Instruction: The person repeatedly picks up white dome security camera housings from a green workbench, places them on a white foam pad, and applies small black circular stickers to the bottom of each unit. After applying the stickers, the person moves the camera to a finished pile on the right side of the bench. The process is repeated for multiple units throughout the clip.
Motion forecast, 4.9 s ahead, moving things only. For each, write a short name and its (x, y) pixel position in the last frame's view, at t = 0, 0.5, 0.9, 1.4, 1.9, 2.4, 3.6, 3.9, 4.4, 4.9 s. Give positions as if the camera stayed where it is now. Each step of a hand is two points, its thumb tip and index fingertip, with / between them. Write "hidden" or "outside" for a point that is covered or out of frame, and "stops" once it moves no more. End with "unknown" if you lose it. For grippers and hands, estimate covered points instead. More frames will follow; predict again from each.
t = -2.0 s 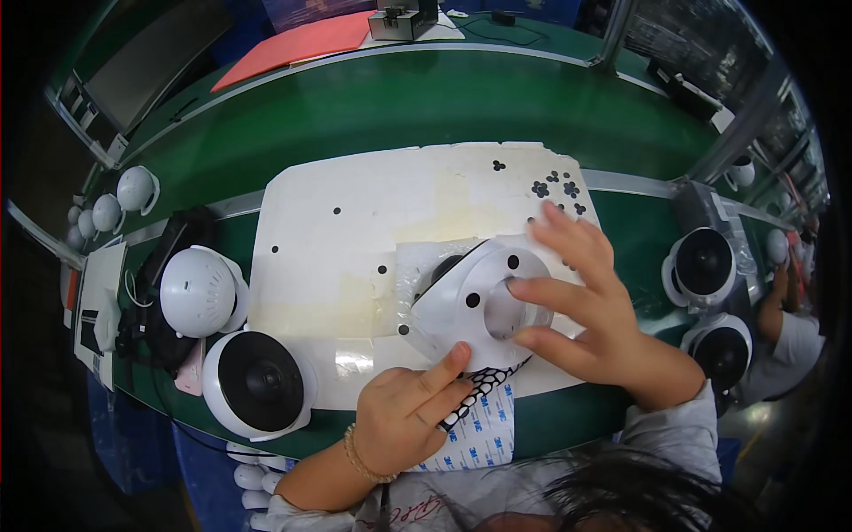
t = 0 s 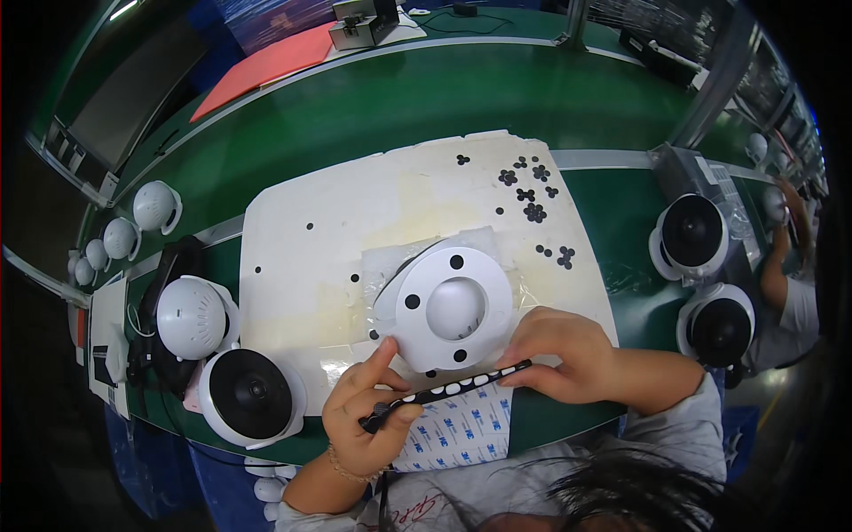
white dome camera: (443, 303) (443, 303) (442, 305) (442, 303) (461, 245) (546, 92) (655, 96) stops
white dome camera: (156, 207) (156, 207) (156, 207) (156, 207) (156, 207) (156, 207) (428, 301) (437, 296) stops
strip of black round stickers: (446, 391) (441, 392) (459, 382) (458, 379) (461, 380) (466, 395) (441, 421) (460, 381) (446, 384) (477, 388)
left hand: (425, 408)/(396, 401) (419, 407)/(395, 402) (431, 402)/(423, 390) (433, 397)/(419, 392) (440, 402)/(431, 387) (424, 426)/(452, 394) (408, 430)/(404, 412) (432, 392)/(419, 379) (427, 390)/(420, 382) (446, 401)/(443, 390)
right hand: (505, 389)/(499, 363) (525, 373)/(520, 362) (505, 328)/(500, 318) (512, 330)/(507, 312) (522, 214)/(503, 203) (490, 133)/(487, 129) (453, 244)/(453, 235) (488, 377)/(481, 312) (500, 396)/(483, 394) (480, 402)/(455, 383)

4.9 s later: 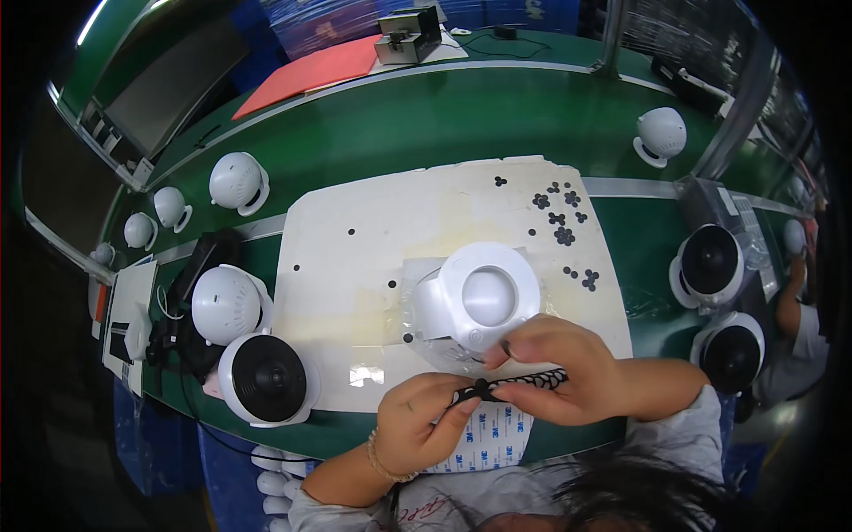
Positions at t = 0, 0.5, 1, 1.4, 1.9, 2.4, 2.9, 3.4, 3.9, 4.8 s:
strip of black round stickers: (506, 386) (510, 385) (508, 385) (509, 383) (511, 383) (497, 385) (497, 385) (506, 377) (484, 385) (514, 371)
right hand: (508, 398)/(491, 374) (531, 262)/(529, 182) (528, 282)/(525, 202) (525, 286)/(519, 225) (487, 296)/(479, 219) (511, 334)/(498, 309) (502, 358)/(502, 351) (510, 381)/(507, 353) (499, 390)/(501, 378) (544, 341)/(542, 327)

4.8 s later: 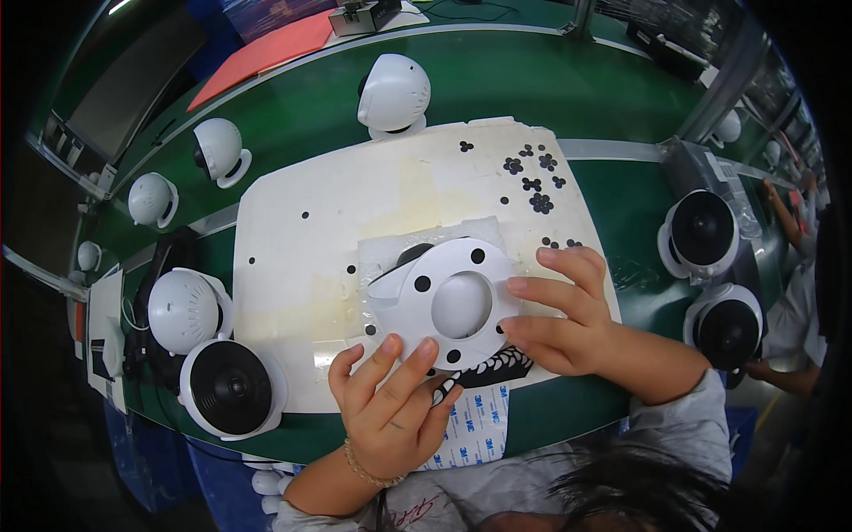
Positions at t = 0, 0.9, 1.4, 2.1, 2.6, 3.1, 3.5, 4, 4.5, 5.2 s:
white dome camera: (446, 301) (573, 79) (744, 125) stops
white dome camera: (394, 94) (394, 94) (447, 80) (435, 289) (435, 289) (435, 289) (435, 289) (440, 301) stops
strip of black round stickers: (487, 368) (492, 377) (489, 386) (459, 401) (443, 399) (442, 404) (469, 394) (476, 383) stops
left hand: (445, 391)/(428, 387) (461, 401)/(460, 371) (465, 404)/(453, 386) (440, 396)/(414, 391) (435, 416)/(417, 401) (448, 418)/(422, 404) (448, 410)/(426, 397) (444, 407)/(424, 399) (446, 405)/(427, 398) (454, 405)/(429, 399)
right hand: (520, 334)/(516, 320) (538, 124)/(541, 119) (463, 84)/(468, 77) (479, 400)/(477, 358) (493, 407)/(486, 401) (482, 414)/(459, 399) (495, 380)/(495, 343) (489, 260)/(498, 147) (490, 277)/(492, 181) (476, 321)/(451, 281)

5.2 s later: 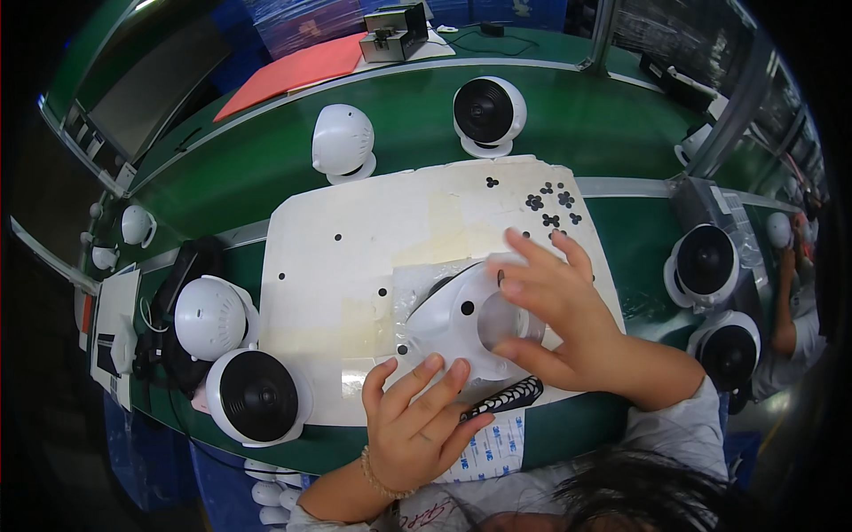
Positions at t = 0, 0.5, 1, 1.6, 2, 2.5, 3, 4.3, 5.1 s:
white dome camera: (475, 322) (478, 318) (480, 319) (485, 317) (485, 318) (486, 319) (408, 120) (490, 101) (490, 101)
white dome camera: (489, 114) (489, 114) (489, 114) (489, 114) (489, 114) (489, 114) (489, 114) (474, 325) (469, 316)
white dome camera: (342, 141) (342, 141) (342, 141) (342, 141) (342, 141) (342, 141) (342, 141) (342, 141) (357, 174)
left hand: (482, 419)/(458, 413) (491, 423)/(447, 425) (494, 419)/(457, 419) (495, 416)/(455, 418) (491, 417)/(451, 420) (488, 417)/(449, 421) (503, 444)/(481, 423) (500, 442)/(489, 418) (500, 445)/(490, 420)
right hand: (510, 340)/(494, 303) (511, 371)/(510, 364) (523, 387)/(513, 363) (552, 342)/(550, 332) (541, 341)/(541, 331) (547, 345)/(539, 318) (428, 173)/(417, 161) (469, 304)/(451, 272) (408, 200)/(398, 113)

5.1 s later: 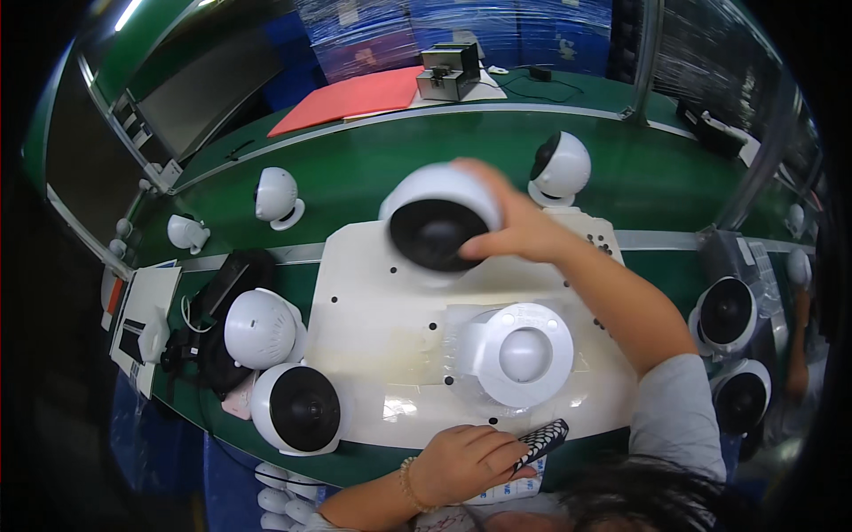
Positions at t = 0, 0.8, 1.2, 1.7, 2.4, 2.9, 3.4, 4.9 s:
white dome camera: (441, 219) (335, 315) stops
strip of black round stickers: (539, 442) (525, 440) (531, 443) (511, 445) (536, 441) (515, 436) (544, 433) (539, 434)
left hand: (529, 471)/(524, 447) (521, 459)/(499, 436) (509, 453)/(504, 442) (512, 452)/(499, 445) (511, 449)/(504, 441) (504, 437)/(494, 429) (506, 440)/(493, 432) (522, 454)/(492, 442)
right hand: (473, 245)/(468, 161) (537, 458)/(536, 424) (550, 451)/(544, 434) (541, 454)/(535, 427) (546, 453)/(538, 440) (539, 441)/(532, 421) (586, 336)/(609, 248) (553, 366)/(544, 345)

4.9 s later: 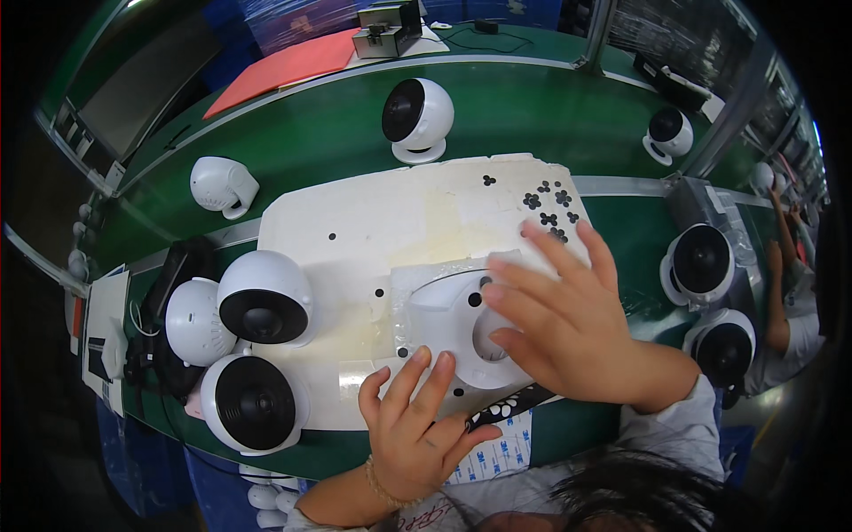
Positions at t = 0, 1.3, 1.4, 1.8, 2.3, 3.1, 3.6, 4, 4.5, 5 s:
white dome camera: (466, 327) (466, 325) (467, 325) (479, 326) (484, 324) (486, 325) (486, 325) (493, 300) (509, 116) (535, 117)
white dome camera: (417, 118) (417, 118) (417, 118) (417, 118) (417, 118) (417, 118) (417, 118) (417, 118) (417, 118) (629, 123)
strip of black round stickers: (509, 406) (502, 412) (503, 413) (478, 414) (499, 420) (515, 412) (514, 412) (516, 415) stops
left hand: (493, 429)/(457, 420) (493, 425)/(461, 416) (493, 425)/(462, 416) (493, 424)/(460, 415) (479, 418)/(457, 415) (473, 410)/(448, 417) (474, 410)/(448, 416) (482, 425)/(452, 419) (495, 442)/(489, 415) (502, 443)/(499, 415)
right hand: (514, 330)/(500, 307) (493, 376)/(487, 370) (494, 378)/(486, 367) (503, 421)/(495, 398) (493, 431)/(496, 412) (537, 359)/(534, 351) (535, 372)/(537, 353) (538, 312)/(520, 273) (524, 161)/(520, 155) (604, 131)/(611, 122)

